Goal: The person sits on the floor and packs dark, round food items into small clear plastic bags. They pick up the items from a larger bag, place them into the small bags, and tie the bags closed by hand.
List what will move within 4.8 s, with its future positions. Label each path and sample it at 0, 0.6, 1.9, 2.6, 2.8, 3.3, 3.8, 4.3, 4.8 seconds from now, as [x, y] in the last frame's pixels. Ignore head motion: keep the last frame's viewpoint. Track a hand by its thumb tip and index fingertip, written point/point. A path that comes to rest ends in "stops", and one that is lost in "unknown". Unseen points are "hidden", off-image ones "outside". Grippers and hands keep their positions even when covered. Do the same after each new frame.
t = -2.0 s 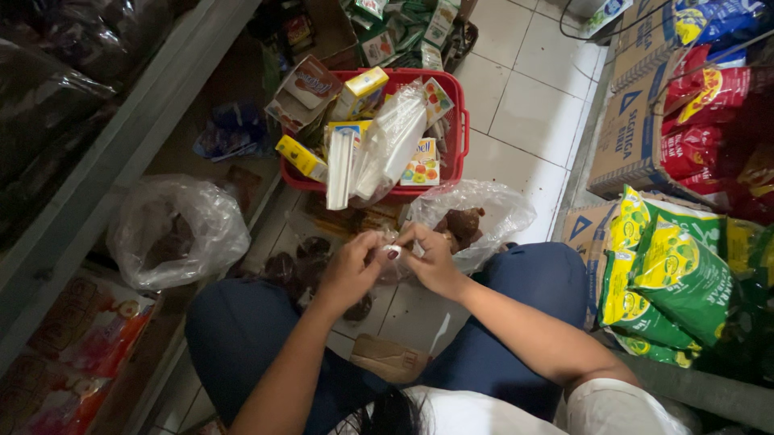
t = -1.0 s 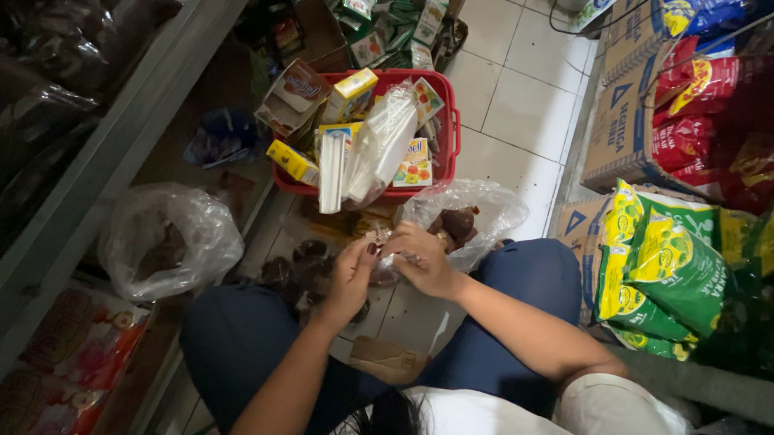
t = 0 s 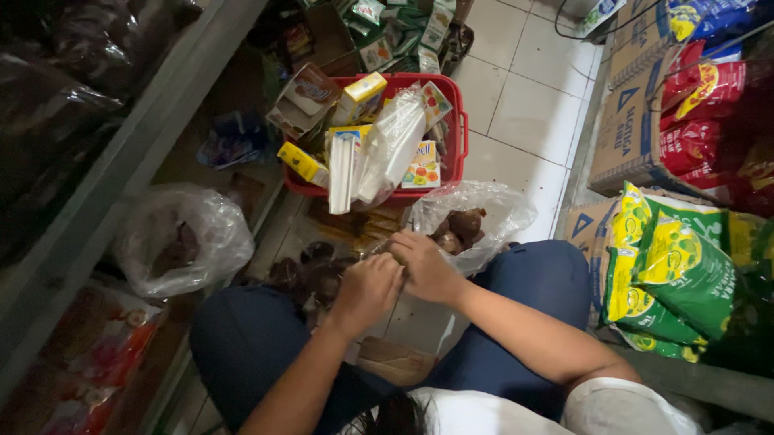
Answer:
small clear bag with dark round food: [389, 256] [396, 264] [398, 275] [397, 280] [397, 281] [398, 281] [392, 287] [337, 235] [357, 286]
left hand: [401, 272]/[394, 273] [398, 265]/[388, 269] [388, 269]/[392, 243] [387, 269]/[394, 247] [388, 271]/[395, 248] [387, 268]/[391, 245] [381, 266]/[397, 248] [316, 224]/[319, 213] [290, 225]/[286, 204]
right hand: [395, 278]/[393, 258] [398, 275]/[392, 259] [393, 267]/[398, 259] [392, 267]/[396, 260] [390, 267]/[396, 259] [391, 266]/[400, 256] [392, 271]/[394, 267] [384, 242]/[381, 203] [371, 284]/[361, 266]

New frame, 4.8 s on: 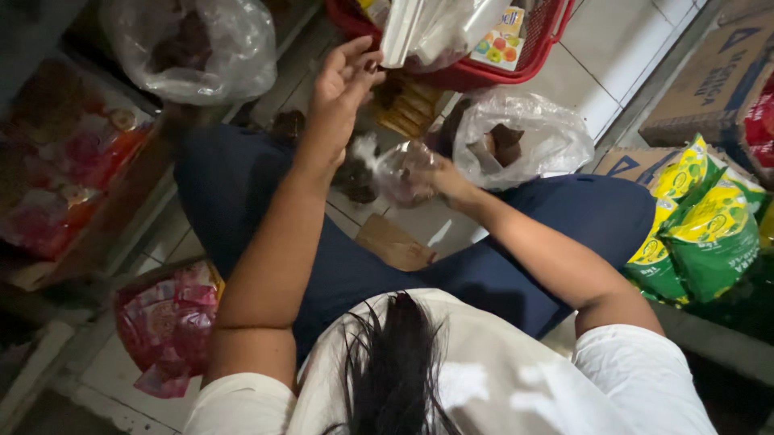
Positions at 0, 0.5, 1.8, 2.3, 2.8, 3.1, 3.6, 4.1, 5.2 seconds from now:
small clear bag with dark round food: [404, 173] [406, 174] hidden [415, 190] stops
white folded stack of plastic bags: [400, 29] [400, 29] [400, 29] [400, 29] [413, 42] [402, 84] [433, 83] [403, 94] [377, 85]
small clear plastic bag: hidden hidden hidden hidden hidden hidden hidden [434, 100] [472, 73]
left hand: [370, 69]/[371, 41] [368, 74]/[378, 59] [395, 97]/[401, 88] [407, 102]/[410, 90] [410, 92]/[405, 85] [394, 85]/[413, 78] [418, 101]/[430, 83] [416, 106]/[412, 77] [391, 81]/[386, 63]
right hand: [412, 177]/[404, 156] [405, 172]/[403, 159] [394, 145]/[392, 127] [414, 82]/[418, 71] [413, 87]/[417, 76] [419, 134]/[415, 114] [433, 114]/[441, 93] [444, 116]/[441, 102] [561, 43]/[570, 35]

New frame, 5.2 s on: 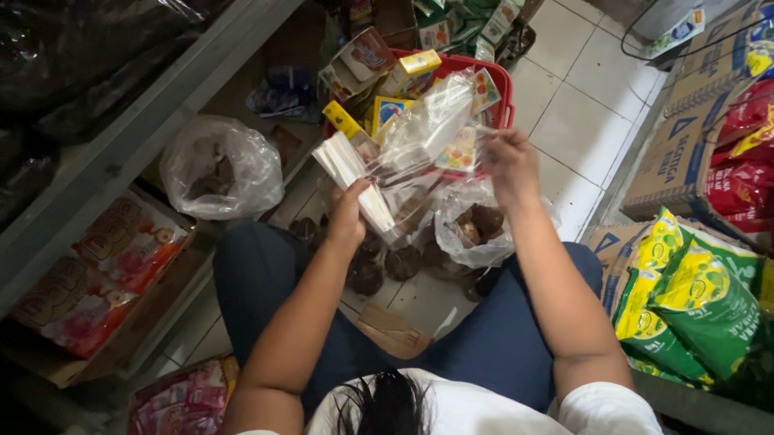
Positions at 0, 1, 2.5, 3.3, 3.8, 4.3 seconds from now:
white folded stack of plastic bags: [357, 185] [375, 128] stops
small clear plastic bag: [429, 169] [504, 142] [465, 147] [405, 191] [423, 182] [400, 194]
left hand: [367, 182]/[363, 168] [380, 122]/[375, 119] [372, 178]/[370, 178] [411, 204]/[415, 206] [402, 189]/[397, 198] [407, 190]/[396, 181]
right hand: [491, 141]/[495, 136] [573, 134]/[578, 133] [578, 120]/[580, 122] [405, 223]/[404, 211] [457, 166]/[459, 167] [409, 217]/[403, 175]

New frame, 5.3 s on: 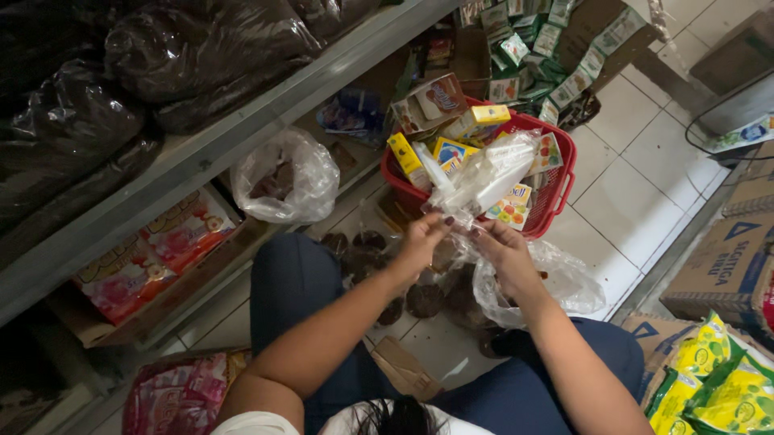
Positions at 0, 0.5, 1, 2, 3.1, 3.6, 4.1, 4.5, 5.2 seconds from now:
small clear plastic bag: [460, 236] [466, 239] [461, 231] [473, 247] [460, 248] [455, 251] [459, 261] [462, 261] [458, 248]
left hand: [448, 225]/[456, 226] [462, 239]/[463, 221] [455, 253]/[461, 243] [450, 234]/[451, 225] [440, 235]/[442, 227] [435, 236]/[437, 231] [438, 244]/[442, 237] [445, 243]/[444, 231] [446, 216]/[451, 208]
right hand: [478, 235]/[475, 231] [489, 228]/[484, 226] [486, 240]/[494, 231] [473, 300]/[485, 273] [483, 279]/[493, 265] [472, 270]/[477, 255] [473, 270]/[482, 258] [480, 295]/[494, 291] [532, 272]/[511, 222]

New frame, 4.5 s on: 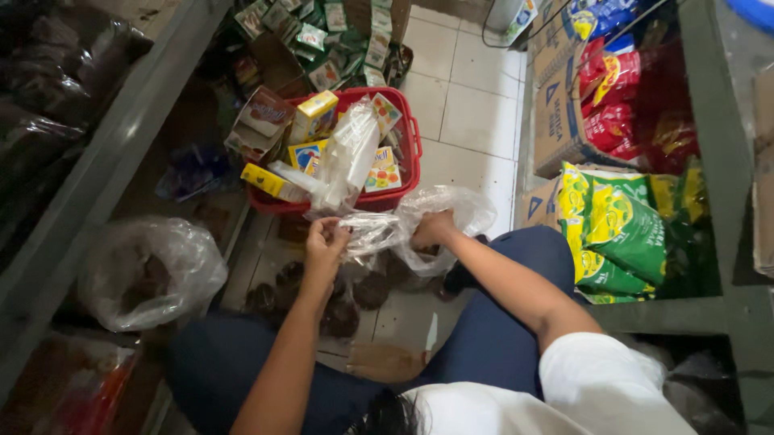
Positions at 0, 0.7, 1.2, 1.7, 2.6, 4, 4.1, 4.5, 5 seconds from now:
small clear plastic bag: [371, 234] [358, 227] [351, 225] [337, 204] [358, 207] [351, 238] [360, 240] [366, 224] [397, 249]
brown round food piece: hidden [378, 193] [367, 207] [363, 208] [372, 211] [355, 243] [366, 248] [372, 255] [400, 276]
left hand: [346, 230]/[340, 221] [328, 208]/[328, 199] [318, 207]/[317, 197] [321, 208]/[325, 204] [356, 222]/[354, 212] [331, 216]/[333, 215] [343, 219]/[345, 217] [357, 223]/[340, 194] [404, 251]/[411, 256]
right hand: [414, 248]/[425, 236] [408, 211]/[375, 178] [392, 223]/[370, 188] [383, 235]/[366, 185] [364, 233]/[374, 193] [359, 263]/[353, 220] [364, 254]/[361, 233] [385, 224]/[376, 221] [402, 211]/[399, 208]

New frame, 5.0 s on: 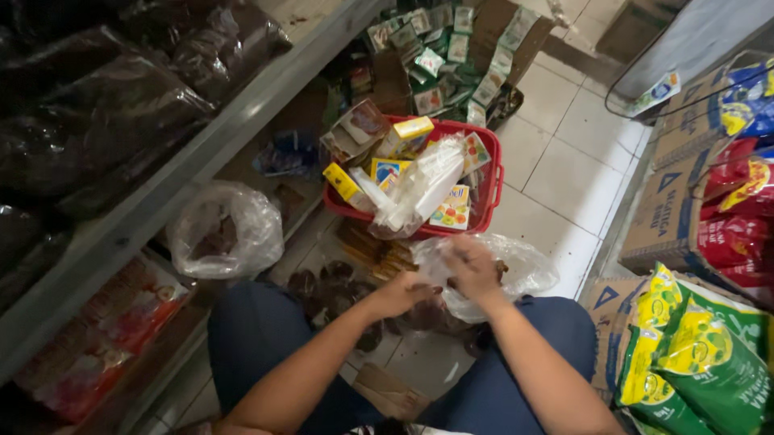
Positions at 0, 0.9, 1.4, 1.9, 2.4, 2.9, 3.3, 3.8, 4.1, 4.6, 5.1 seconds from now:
small clear plastic bag: [429, 288] [419, 277] [441, 285] [406, 292] [389, 285] [367, 277] [384, 312] [389, 291] [400, 251] stops
brown round food piece: [423, 314] [400, 314] [426, 315] [394, 311] [369, 317] [360, 303] [376, 304] [394, 305] hidden hidden hidden
left hand: [435, 291]/[440, 298] [425, 279]/[425, 284] [444, 281]/[445, 286] [415, 274]/[414, 285] [403, 284]/[392, 273] [362, 244]/[361, 236] [393, 275]/[388, 272] [384, 262]/[383, 258] [391, 257]/[392, 240] [392, 256]/[388, 254] [381, 259]/[384, 252]
right hand: [447, 254]/[445, 250] [428, 255]/[417, 254] [500, 212]/[490, 218] [452, 256]/[455, 226] [431, 276]/[433, 285] [392, 287]/[376, 289] [407, 276]/[396, 269] [392, 279]/[395, 266] [404, 259]/[409, 247] [405, 262]/[411, 256] [408, 273]/[400, 256]

